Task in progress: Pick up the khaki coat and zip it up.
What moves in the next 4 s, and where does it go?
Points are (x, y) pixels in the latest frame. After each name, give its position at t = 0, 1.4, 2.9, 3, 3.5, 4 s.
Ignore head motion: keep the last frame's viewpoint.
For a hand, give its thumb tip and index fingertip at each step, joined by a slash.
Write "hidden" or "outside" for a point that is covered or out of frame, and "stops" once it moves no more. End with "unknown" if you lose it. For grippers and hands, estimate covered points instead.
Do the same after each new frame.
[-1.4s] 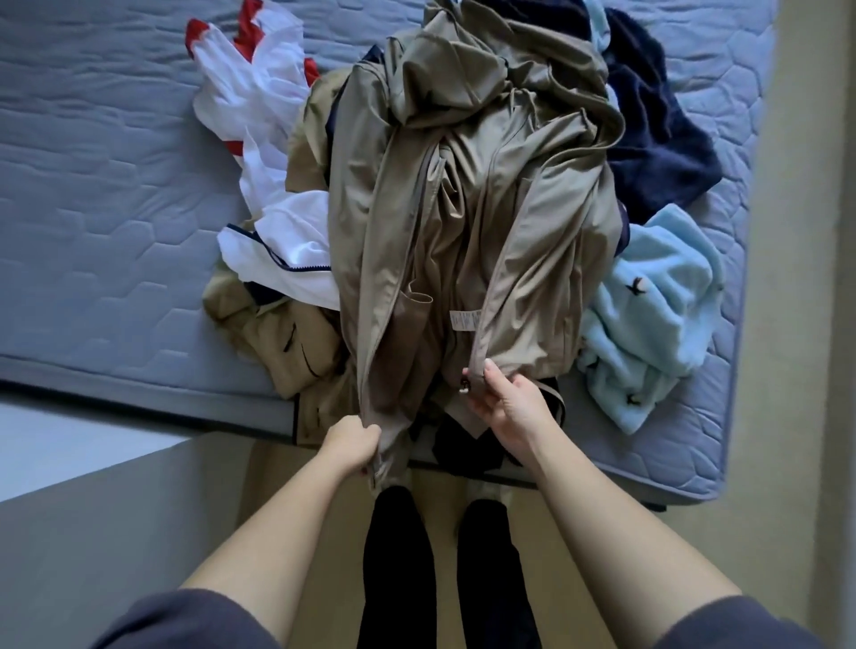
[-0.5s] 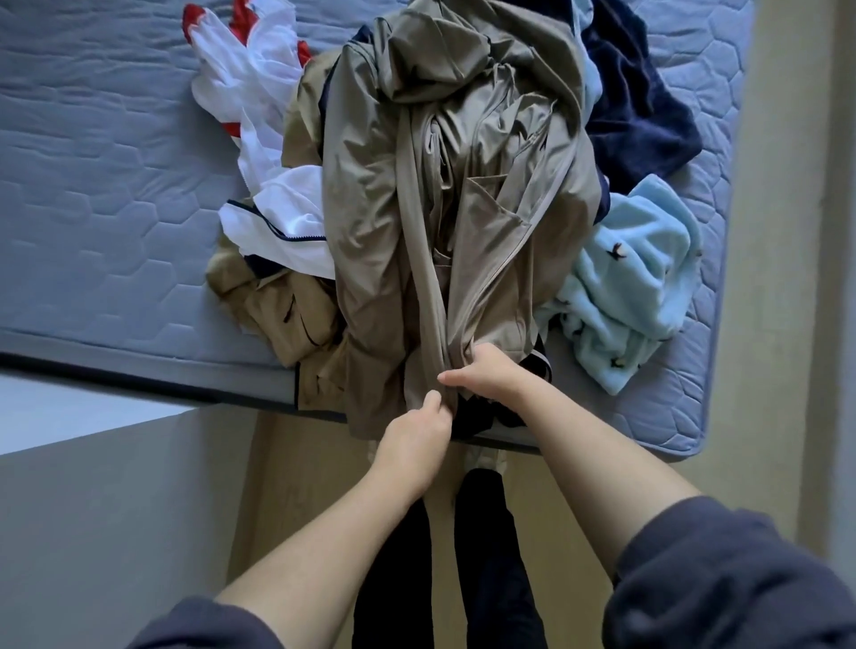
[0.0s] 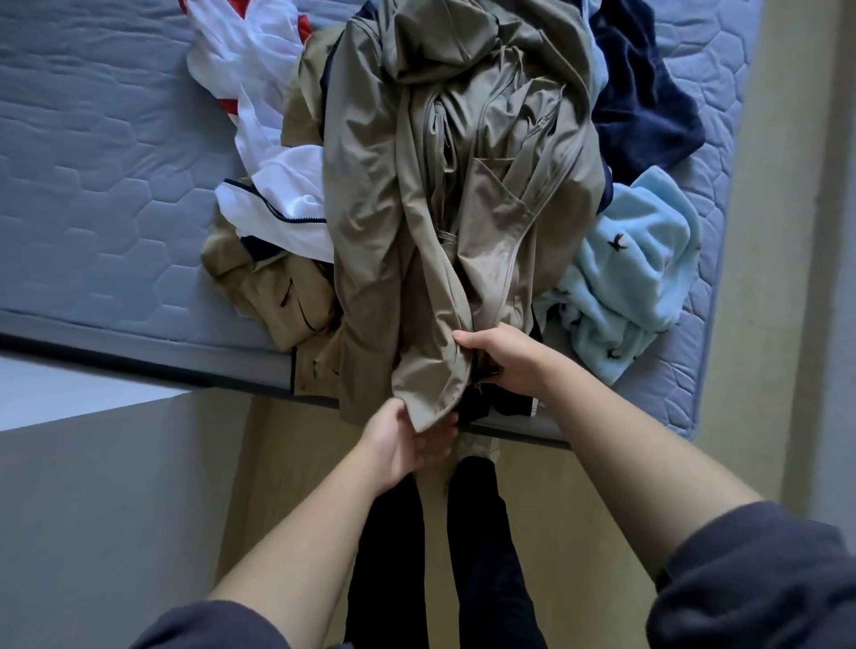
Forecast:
khaki zip-up coat: (457, 201) (470, 185) (468, 188) (469, 187) (469, 191) (463, 198)
left hand: (413, 402)/(448, 408) (477, 316)/(482, 310) (478, 301)/(480, 291) (481, 305)/(483, 293) (484, 330)/(485, 332) (486, 337)/(484, 349)
right hand: (450, 339)/(444, 342) (507, 345)/(494, 319) (501, 324)/(510, 308) (503, 324)/(514, 306) (506, 320)/(516, 306) (506, 334)/(513, 331)

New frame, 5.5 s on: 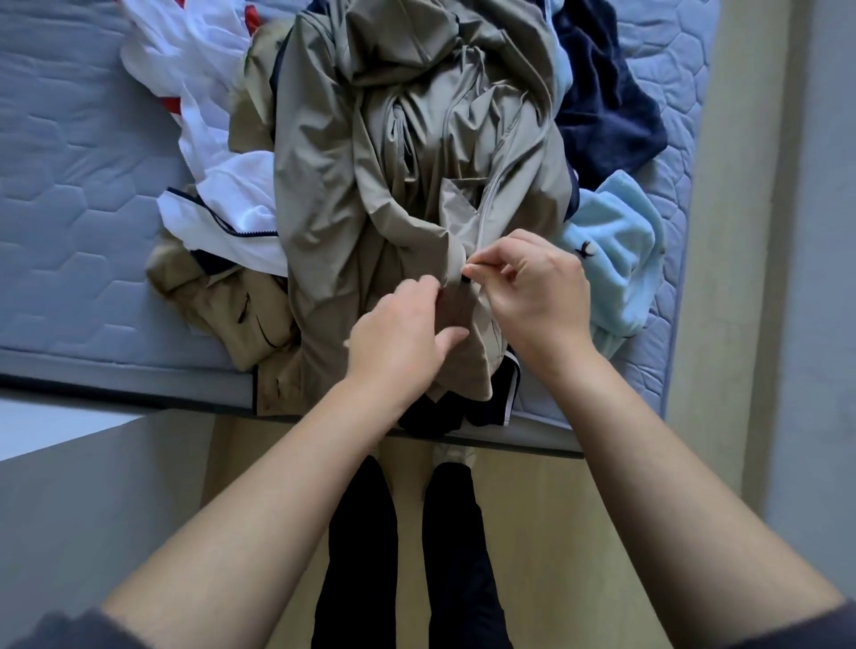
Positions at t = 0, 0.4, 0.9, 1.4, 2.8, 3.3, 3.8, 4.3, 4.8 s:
khaki zip-up coat: (415, 194) (420, 181) (428, 162) (421, 150) (413, 172) (425, 199) (418, 196) (386, 188) (288, 488)
left hand: (467, 320)/(432, 303) (415, 356)/(402, 347) (445, 273)/(422, 272) (446, 228)/(421, 228) (453, 231)/(430, 238) (430, 145)/(441, 116) (413, 82)/(422, 89) outside unknown
right hand: (467, 261)/(468, 264) (486, 191)/(487, 196) (493, 124)/(496, 134) (487, 90)/(489, 104) (485, 120)/(485, 132) (474, 143)/(475, 151) (460, 212)/(458, 215) (458, 187)/(453, 193) (94, 6)/outside

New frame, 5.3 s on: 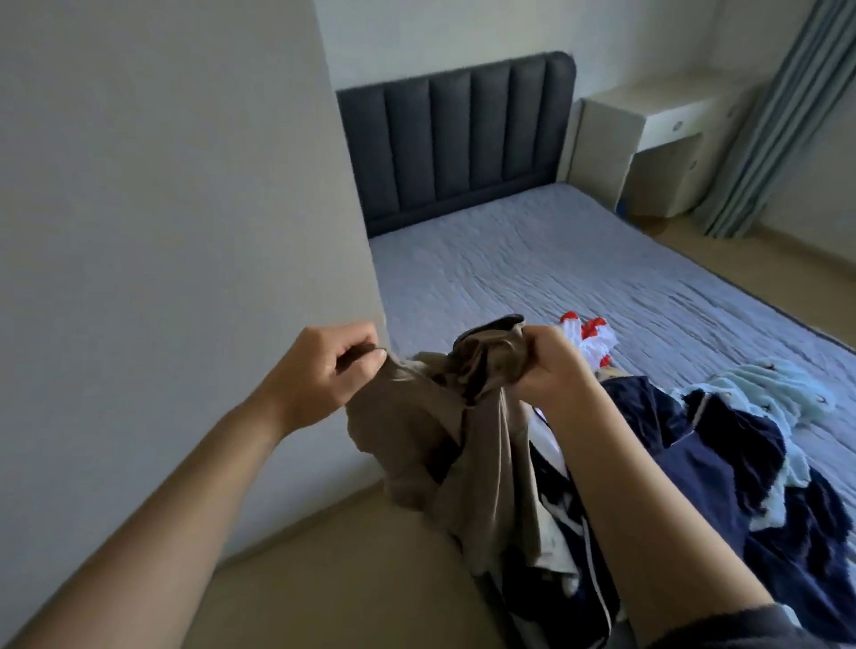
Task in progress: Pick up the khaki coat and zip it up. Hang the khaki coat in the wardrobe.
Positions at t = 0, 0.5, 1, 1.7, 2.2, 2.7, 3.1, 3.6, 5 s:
khaki zip-up coat: (461, 435) outside hidden hidden hidden hidden hidden hidden hidden
left hand: (379, 351)/(357, 371) outside unknown
right hand: (500, 342)/(504, 328) outside unknown

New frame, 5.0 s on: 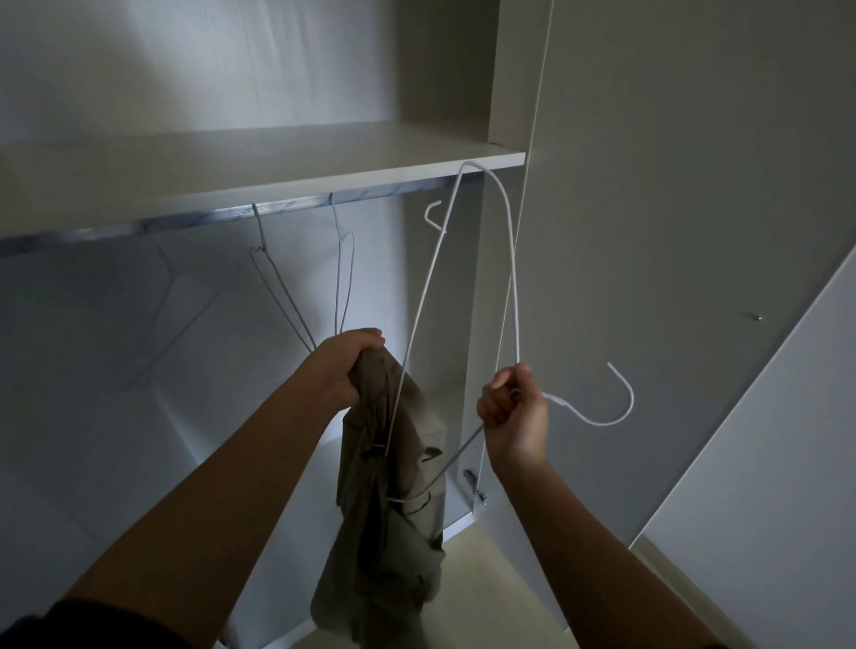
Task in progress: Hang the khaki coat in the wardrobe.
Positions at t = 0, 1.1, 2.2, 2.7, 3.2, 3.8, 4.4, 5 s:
khaki zip-up coat: (381, 515) (408, 504) (424, 503) (445, 477) (461, 460) (463, 453) (457, 441) (490, 418)
white wire hanger: (468, 355) (442, 375) (440, 375) (453, 337) (505, 332) (476, 312) (446, 296) (478, 285)
left hand: (384, 343)/(385, 337) (300, 358)/(295, 368) (355, 323)/(354, 336) (364, 324)/(366, 337) (353, 291)/(376, 288) (410, 297)/(402, 315) (379, 280)/(375, 301) (420, 273)/(410, 292)
right hand: (510, 369)/(498, 393) (489, 375)/(490, 415) (420, 359)/(435, 389) (436, 293)/(448, 329) (486, 288)/(494, 324) (525, 292)/(518, 304) (626, 313)/(607, 316) (593, 297)/(582, 281)

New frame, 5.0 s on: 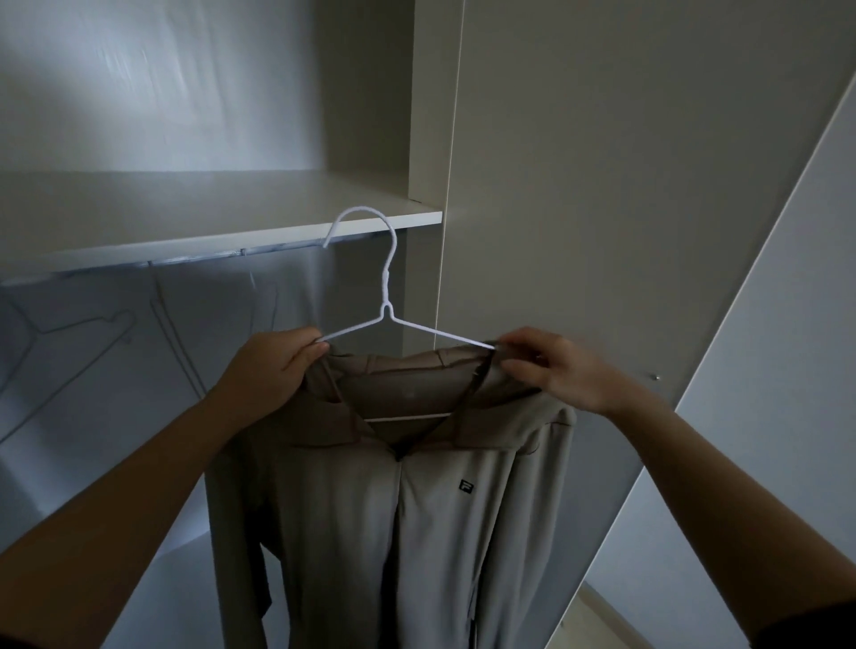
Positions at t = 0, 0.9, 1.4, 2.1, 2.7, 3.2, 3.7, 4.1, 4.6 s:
khaki zip-up coat: (401, 502) (385, 412) (356, 375) (346, 363) (339, 374) (333, 373) (336, 390) (335, 395) (342, 393)
white wire hanger: (389, 351) (363, 343) (344, 299) (326, 298) stops
left hand: (323, 340)/(314, 361) (329, 336)/(333, 338) (320, 294)/(323, 278) (304, 303)/(306, 283) (321, 350)/(325, 361) (309, 363)/(316, 366) (313, 388)/(315, 389) (320, 396)/(316, 406) (319, 386)/(317, 391)
right hand: (504, 362)/(494, 345) (376, 338)/(371, 350) (354, 295)/(347, 302) (338, 291)/(332, 300) (374, 358)/(360, 331) (368, 361)/(357, 342) (320, 377)/(320, 379) (315, 378)/(320, 376) (322, 358)/(321, 359)

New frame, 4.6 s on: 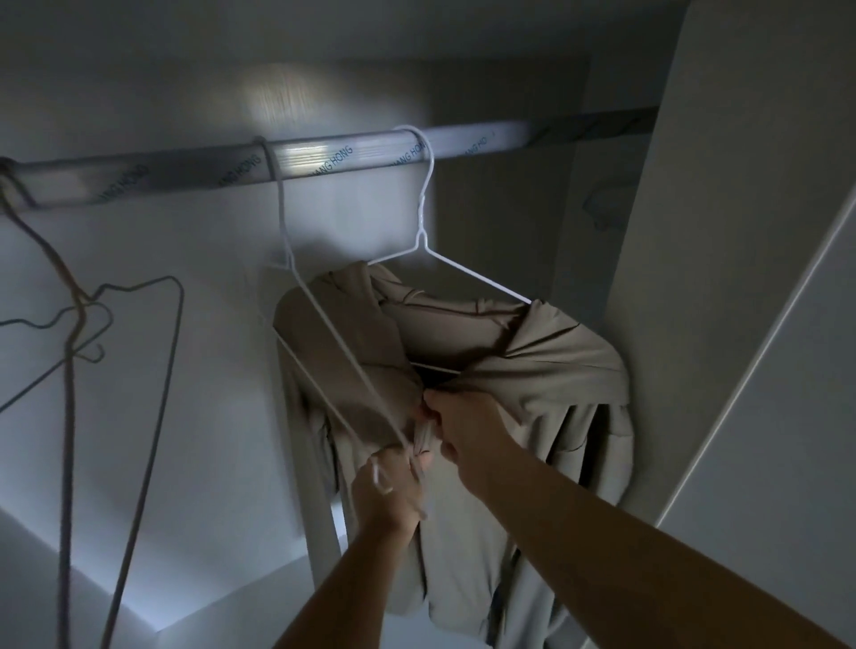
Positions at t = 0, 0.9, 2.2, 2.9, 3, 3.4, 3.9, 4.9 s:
khaki zip-up coat: (461, 468) (463, 438) (463, 458) (434, 461) (431, 461) (431, 463) (467, 463) (457, 446)
left hand: (417, 443)/(413, 449) (500, 489)/(501, 505) (447, 309)/(440, 335) (437, 315)/(426, 328) (432, 305)/(423, 337) (418, 351)/(405, 345) (435, 350)/(452, 343) (370, 311)/(358, 283)
right hand: (425, 400)/(423, 406) (558, 327)/(543, 287) (472, 303)/(478, 286) (461, 305)/(454, 300) (450, 284)/(439, 273) (454, 314)/(437, 308) (497, 330)/(479, 323) (513, 311)/(491, 286)

